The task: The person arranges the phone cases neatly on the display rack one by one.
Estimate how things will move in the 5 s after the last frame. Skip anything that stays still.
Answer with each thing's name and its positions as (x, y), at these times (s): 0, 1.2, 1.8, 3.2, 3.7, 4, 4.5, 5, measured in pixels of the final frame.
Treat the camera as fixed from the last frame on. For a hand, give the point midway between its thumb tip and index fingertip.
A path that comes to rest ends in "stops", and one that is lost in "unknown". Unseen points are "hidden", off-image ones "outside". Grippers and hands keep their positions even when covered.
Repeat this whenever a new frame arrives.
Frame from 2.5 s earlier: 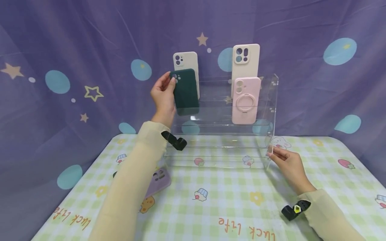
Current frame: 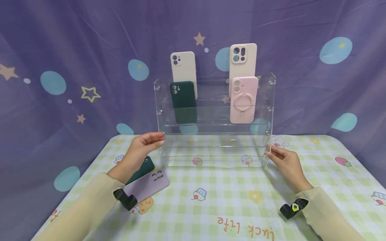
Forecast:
lilac phone case: (147, 185) (147, 185) (147, 188) (147, 192) (173, 182) (191, 166) (216, 138) (224, 109)
left hand: (160, 138) (156, 172) (158, 175) (158, 167) (174, 154) (183, 141) (200, 115) (201, 92)

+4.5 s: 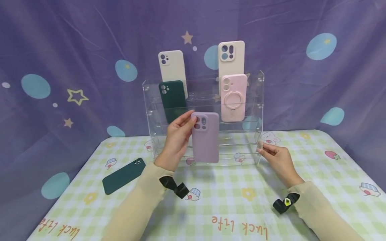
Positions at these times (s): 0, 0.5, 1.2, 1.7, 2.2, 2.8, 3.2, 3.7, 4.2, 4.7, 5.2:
lilac phone case: (206, 137) (214, 108) (229, 111) (233, 120) (235, 122) stops
left hand: (190, 114) (191, 91) (208, 97) (217, 103) (220, 104) (222, 106) (214, 110) (188, 131) (146, 150) (135, 155) (134, 159)

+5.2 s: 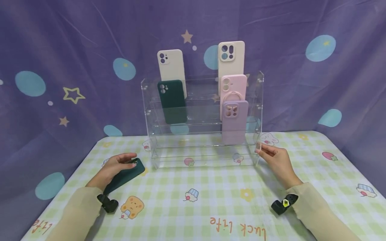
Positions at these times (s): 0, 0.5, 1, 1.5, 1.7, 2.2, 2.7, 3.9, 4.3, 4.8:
dark green phone case: (122, 176) (122, 177) (122, 176) (120, 176) (120, 177) (119, 173) (133, 143) (171, 110) (174, 117) (175, 123)
left hand: (132, 159) (134, 162) (136, 166) (136, 161) (133, 159) (127, 151) (123, 117) (148, 93) (153, 99) (156, 105)

